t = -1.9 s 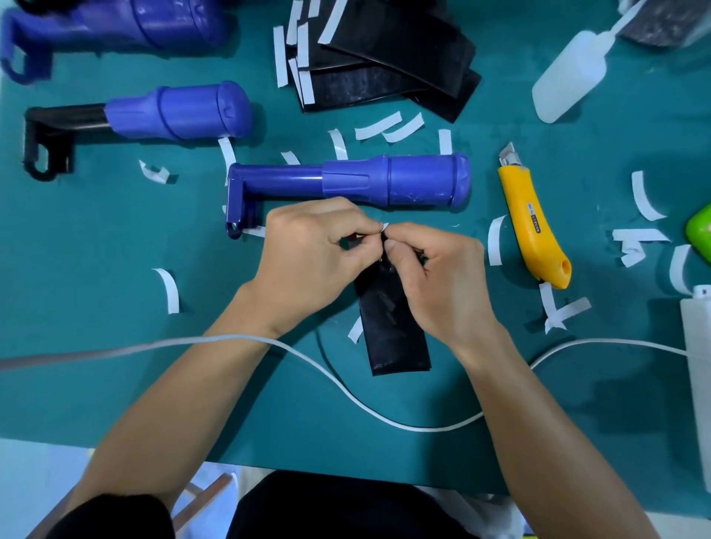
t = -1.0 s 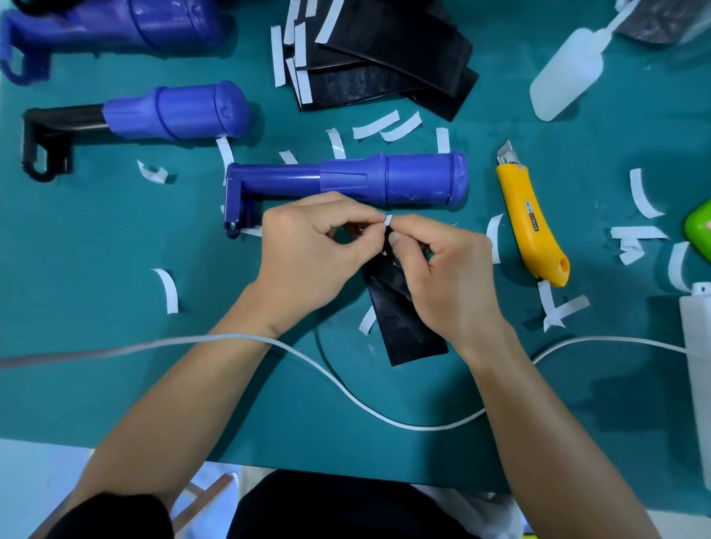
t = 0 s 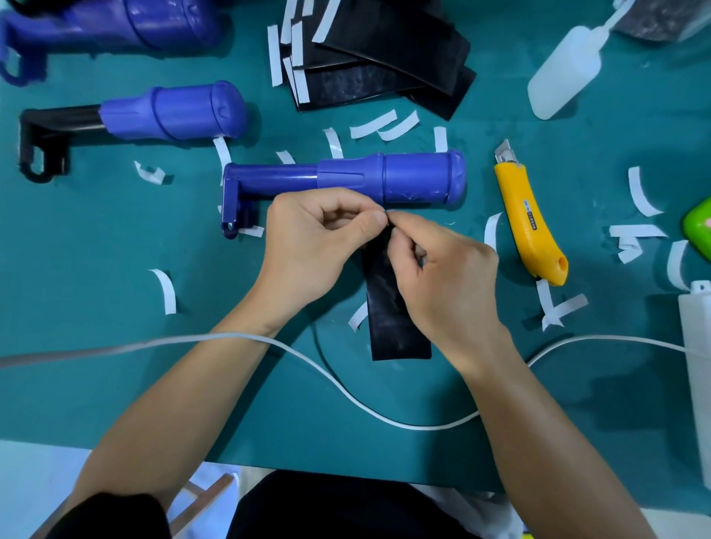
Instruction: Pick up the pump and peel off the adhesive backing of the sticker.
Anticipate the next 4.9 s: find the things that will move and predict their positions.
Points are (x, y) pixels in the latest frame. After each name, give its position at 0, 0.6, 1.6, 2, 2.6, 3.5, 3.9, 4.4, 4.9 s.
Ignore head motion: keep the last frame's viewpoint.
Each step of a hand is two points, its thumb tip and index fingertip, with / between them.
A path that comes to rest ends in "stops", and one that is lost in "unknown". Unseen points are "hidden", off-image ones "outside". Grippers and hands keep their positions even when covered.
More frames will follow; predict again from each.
black sticker with white backing strip: (388, 295) (389, 295) (394, 283) (400, 278) (392, 293) (399, 288) (400, 289) (400, 294) (403, 294)
left hand: (379, 212)/(385, 210) (380, 211)/(383, 223) (372, 210)/(378, 183) (380, 216)/(388, 203) (382, 227)/(391, 217) (384, 233)/(390, 222) (387, 233)/(393, 223) stops
right hand: (409, 226)/(395, 237) (406, 223)/(388, 220) (411, 224)/(392, 224) (425, 207)/(412, 213) (409, 223)/(400, 223) (413, 227)/(405, 221) (418, 227)/(407, 226) (410, 224)/(403, 225) (416, 230)/(409, 233)

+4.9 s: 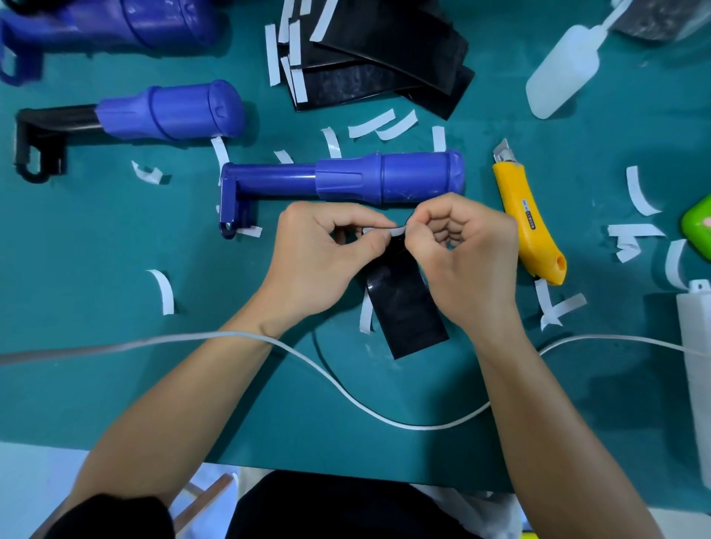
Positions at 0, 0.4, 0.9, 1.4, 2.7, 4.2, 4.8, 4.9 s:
black sticker with white backing strip: (402, 295) (400, 291) (398, 286) (399, 286) (405, 274) (398, 294) stops
left hand: (385, 231)/(396, 221) (383, 225)/(394, 217) (380, 222)/(396, 208) (388, 219)/(393, 215) (371, 216)/(380, 210) (376, 231)/(392, 221) (378, 226)/(389, 218) (377, 224)/(389, 217)
right hand: (415, 229)/(408, 233) (415, 225)/(409, 223) (415, 211)/(410, 200) (407, 213)/(401, 209) (433, 198)/(435, 206) (400, 230)/(388, 218) stops

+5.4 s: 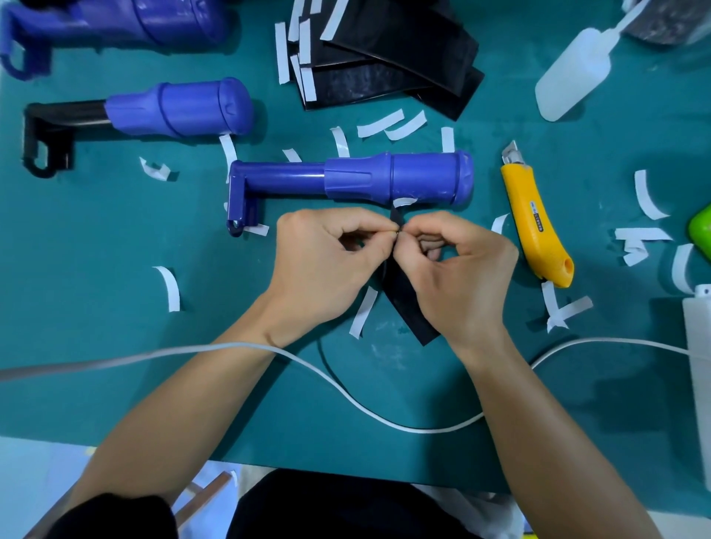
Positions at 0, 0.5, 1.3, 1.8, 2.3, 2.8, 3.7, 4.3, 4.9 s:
black sticker with white backing strip: (404, 292) (408, 292) (416, 292) (421, 291) (422, 291) (424, 290) (431, 293) (413, 292) (395, 283)
left hand: (388, 228)/(405, 233) (390, 229)/(408, 225) (390, 239)/(406, 231) (392, 238)/(404, 230) (392, 236)/(401, 228) (392, 235)/(402, 229) (396, 234)/(403, 233) (400, 238)/(407, 228) (383, 215)/(385, 221)
right hand: (408, 237)/(402, 243) (407, 231)/(401, 226) (415, 236)/(405, 233) (411, 230)/(406, 227) (408, 231)/(407, 225) (410, 234)/(406, 226) (415, 231)/(412, 229) (408, 230)/(414, 231) (417, 224)/(411, 221)

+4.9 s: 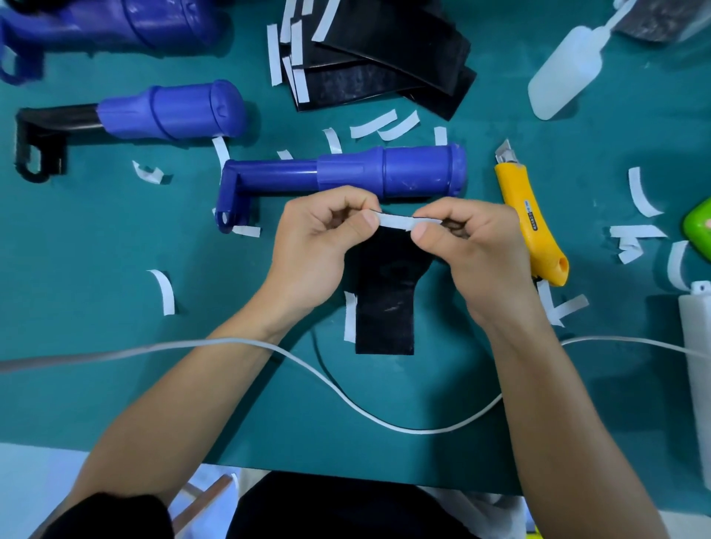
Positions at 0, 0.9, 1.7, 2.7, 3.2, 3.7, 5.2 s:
black sticker with white backing strip: (389, 283) (391, 299) (381, 301) (383, 289) (381, 291) (383, 289) (393, 277)
left hand: (376, 216)/(377, 222) (386, 230)/(388, 220) (369, 216)/(373, 221) (382, 228)/(389, 220) (377, 234)/(384, 226) (370, 225)/(384, 222) (298, 187)/(302, 193)
right hand: (410, 224)/(404, 221) (408, 230)/(399, 226) (395, 237)/(385, 231) (397, 232)/(393, 225) (389, 232)/(384, 227) (394, 231)/(391, 224) (418, 216)/(412, 208)

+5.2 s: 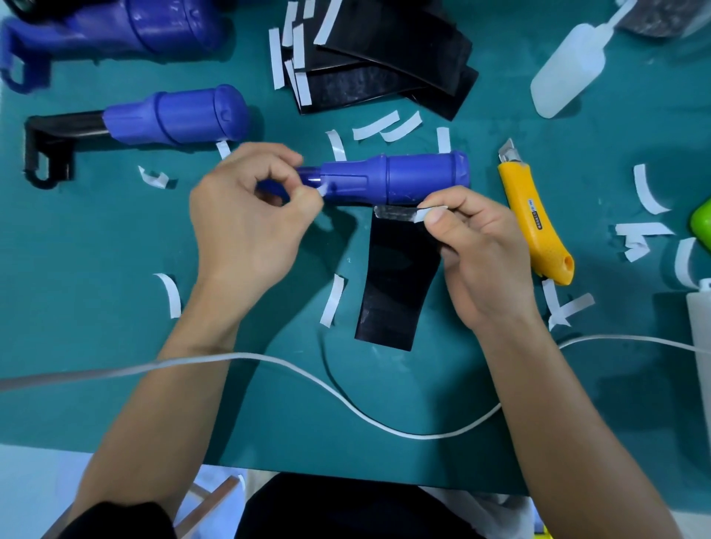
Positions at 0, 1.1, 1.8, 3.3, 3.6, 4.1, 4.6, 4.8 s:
black sticker with white backing strip: (398, 278) (390, 290) (387, 294) (384, 294) (384, 292) (384, 285) (389, 295) (390, 295)
left hand: (302, 190)/(305, 195) (388, 235)/(404, 218) (389, 245)/(402, 220) (394, 235)/(395, 239) (390, 231)/(394, 237) (377, 214)/(385, 206) (378, 209)/(376, 217) (376, 212)/(374, 223)
right hand: (421, 216)/(416, 209) (418, 218)/(412, 215) (420, 233)/(406, 231) (404, 230)/(400, 228) (415, 222)/(402, 228) (403, 227)/(404, 228) (401, 233)/(393, 229) (399, 237)/(390, 235)

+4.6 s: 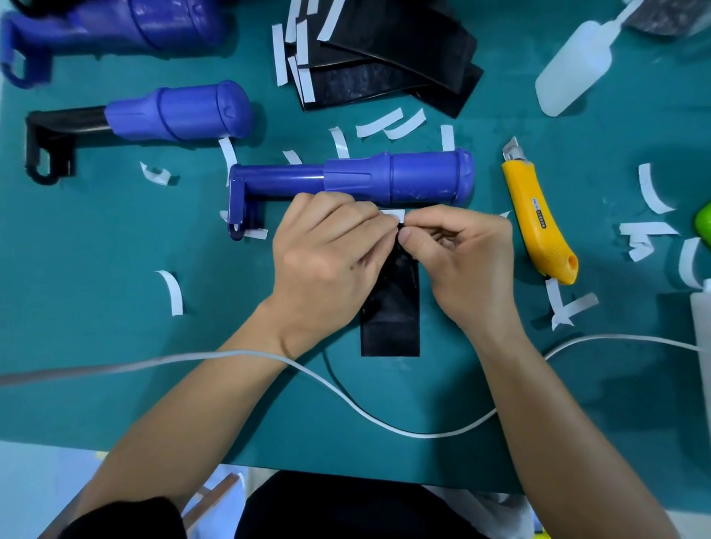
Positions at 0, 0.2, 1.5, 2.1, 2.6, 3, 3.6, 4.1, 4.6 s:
left hand: (381, 207)/(380, 215) (379, 210)/(377, 221) (365, 217)/(370, 229) (375, 209)/(375, 224) (370, 223)/(375, 227) (374, 222)/(378, 227) (382, 208)/(383, 200) (392, 216)/(386, 165) (385, 219)/(380, 161)

